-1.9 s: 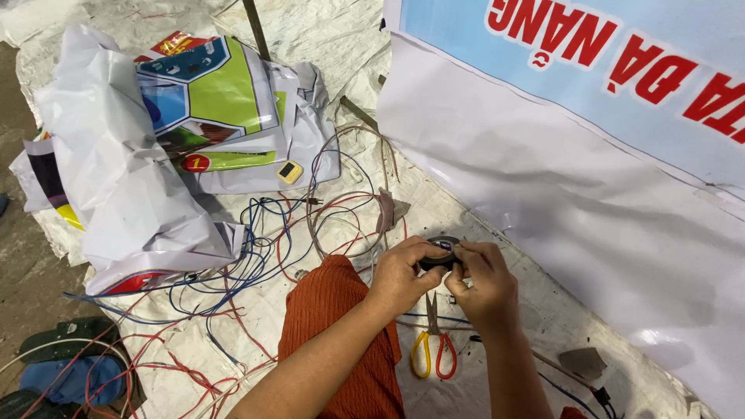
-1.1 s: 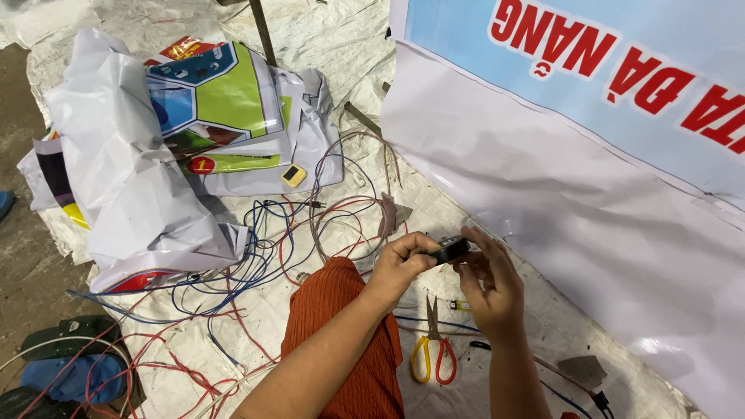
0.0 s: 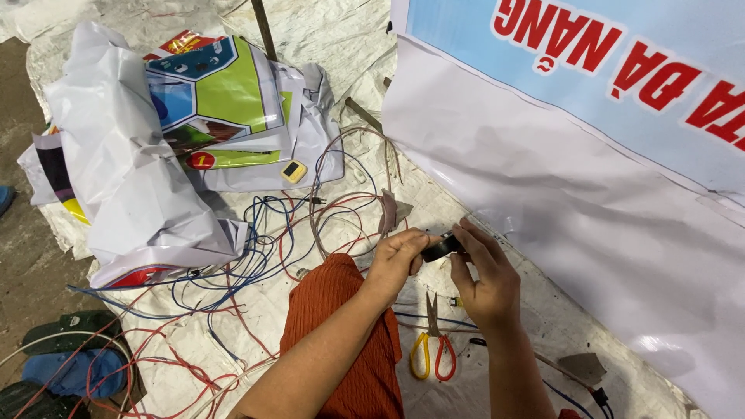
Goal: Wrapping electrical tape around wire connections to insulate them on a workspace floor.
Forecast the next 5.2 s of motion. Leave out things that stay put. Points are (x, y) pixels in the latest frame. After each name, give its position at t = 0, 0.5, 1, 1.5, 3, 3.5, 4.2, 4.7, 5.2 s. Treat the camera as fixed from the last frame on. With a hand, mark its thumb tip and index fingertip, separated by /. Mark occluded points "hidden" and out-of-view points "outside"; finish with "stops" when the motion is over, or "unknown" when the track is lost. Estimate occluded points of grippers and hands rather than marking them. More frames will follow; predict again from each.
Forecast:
black electrical tape roll: (440, 248) (435, 243) (432, 248) (433, 247) (437, 240) (439, 249) (489, 239) (483, 217) (459, 215)
left hand: (424, 239)/(435, 245) (416, 259)/(433, 232) (432, 262)/(434, 240) (433, 262)/(436, 241) (444, 264)/(438, 246) (442, 274)/(435, 265) (487, 274)/(490, 253) (465, 239)/(477, 218) (439, 230)/(451, 225)
right hand: (454, 253)/(455, 228) (450, 253)/(449, 235) (456, 254)/(451, 240) (449, 253)/(448, 241) (452, 254)/(449, 243) (456, 263)/(457, 247) (503, 262)/(505, 239) (538, 261)/(560, 223) (544, 271)/(551, 241)

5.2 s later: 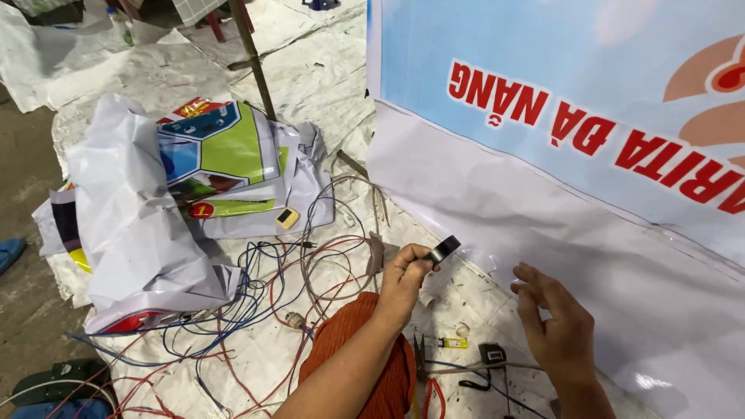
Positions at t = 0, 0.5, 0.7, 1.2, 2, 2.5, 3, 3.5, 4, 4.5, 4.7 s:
black electrical tape roll: (442, 251) (453, 262) (458, 265) (453, 270) (452, 274) (455, 273) (456, 274) (453, 270) (454, 267) (457, 278) (462, 273)
left hand: (425, 265)/(435, 260) (437, 258)/(450, 261) (440, 284)/(454, 266) (447, 291)/(452, 269) (456, 293)/(453, 273) (461, 294)/(457, 276) (461, 296)/(459, 276) (454, 289)/(453, 275) (444, 273)/(445, 276) (446, 266)/(448, 284) (446, 281)/(453, 267)
right hand: (522, 298)/(524, 271) (465, 290)/(480, 259) (463, 286)/(475, 256) (466, 285)/(472, 268) (466, 289)/(471, 273) (473, 283)/(473, 270) (470, 285)/(474, 272) (478, 276)/(471, 268) (471, 282)/(462, 271) (467, 282)/(465, 257) (478, 276)/(473, 251)

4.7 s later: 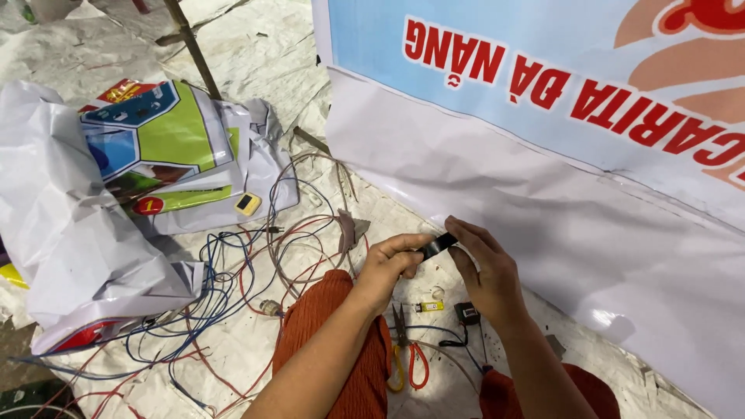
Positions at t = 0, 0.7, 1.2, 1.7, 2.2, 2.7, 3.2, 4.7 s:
black electrical tape roll: (436, 246) (425, 231) (426, 225) (427, 224) (426, 225) (429, 223) (429, 222) (444, 255)
left hand: (421, 254)/(427, 239) (416, 255)/(419, 229) (424, 251)/(422, 229) (426, 248)/(423, 223) (428, 250)/(425, 226) (426, 249)/(424, 230) (426, 247)/(424, 229) (425, 260)/(437, 248)
right hand: (452, 247)/(445, 222) (436, 243)/(440, 230) (437, 246)/(442, 241) (440, 245)/(443, 231) (440, 241)/(444, 233) (438, 240)/(442, 232) (436, 244)/(437, 242) (459, 253)/(447, 233)

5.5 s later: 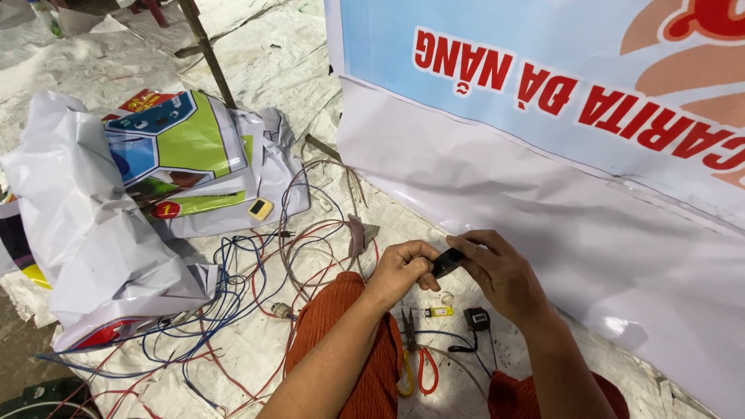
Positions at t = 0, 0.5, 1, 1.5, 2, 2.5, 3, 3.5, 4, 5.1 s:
black electrical tape roll: (447, 262) (446, 263) (445, 264) (447, 263) (447, 263) (445, 264) (447, 262) (448, 262) (447, 246) (435, 261)
left hand: (429, 266)/(438, 258) (427, 264)/(438, 257) (427, 265)/(436, 259) (428, 268)/(436, 260) (428, 270)/(435, 259) (426, 270)/(434, 261) (429, 269)/(435, 260) (431, 270)/(437, 259) (452, 268)/(441, 222) (433, 291)/(442, 228)
right hand: (461, 258)/(450, 239) (460, 259)/(449, 240) (460, 260)/(448, 241) (458, 262)/(448, 241) (459, 261)/(447, 241) (458, 261)/(447, 241) (459, 261)/(448, 240) (460, 260)/(449, 241) (460, 257)/(465, 242) (448, 280)/(454, 242)

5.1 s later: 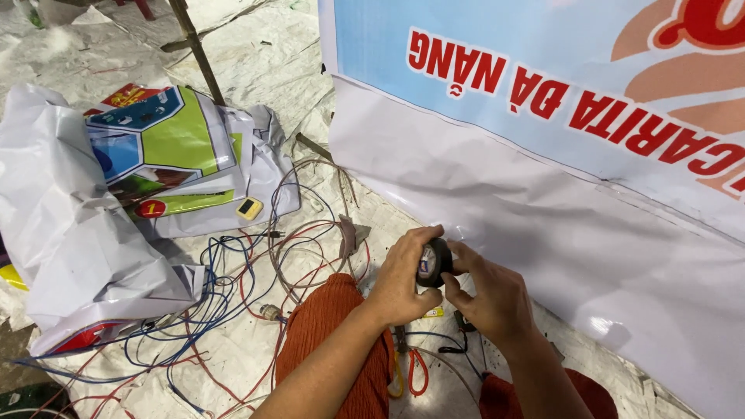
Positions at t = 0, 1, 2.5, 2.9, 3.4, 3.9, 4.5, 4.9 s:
black electrical tape roll: (433, 262) (428, 256) (421, 248) (417, 248) (416, 244) (419, 246) (418, 256) (418, 256)
left hand: (432, 292)/(441, 229) (425, 276)/(434, 228) (426, 267)/(418, 219) (425, 263)/(414, 218) (425, 261)/(410, 209) (429, 268)/(409, 217) (429, 264)/(410, 256) (433, 263)/(409, 258)
right hand: (446, 281)/(453, 243) (433, 276)/(439, 257) (430, 271)/(434, 261) (423, 270)/(426, 258) (425, 265)/(435, 242) (438, 262)/(435, 239) (428, 273)/(428, 244) (435, 265)/(427, 244)

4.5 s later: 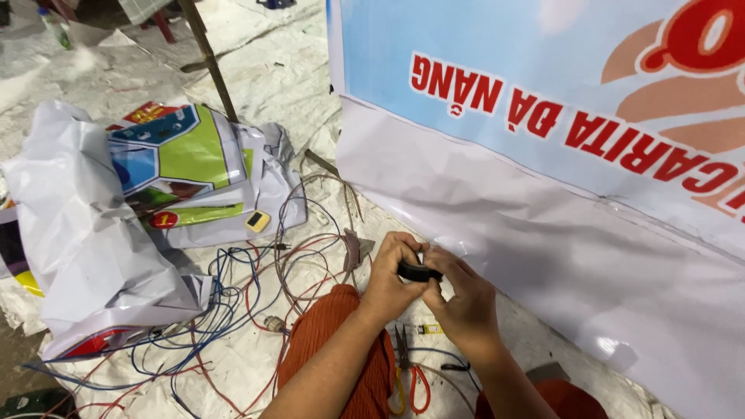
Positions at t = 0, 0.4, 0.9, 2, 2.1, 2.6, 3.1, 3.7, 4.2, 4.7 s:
left hand: (430, 279)/(411, 270) (434, 278)/(411, 273) (431, 279)/(413, 274) (434, 276)/(413, 272) (432, 276)/(413, 273) (434, 280)/(417, 274) (439, 276)/(422, 272) (437, 278)/(424, 275) (433, 280)/(414, 277) (419, 280)/(434, 271)
right hand: (430, 287)/(429, 259) (436, 280)/(429, 258) (430, 281)/(428, 261) (433, 278)/(432, 257) (432, 279)/(431, 259) (432, 279)/(432, 260) (440, 276)/(434, 260) (438, 287)/(437, 260) (442, 270)/(428, 260) (446, 270)/(441, 247)

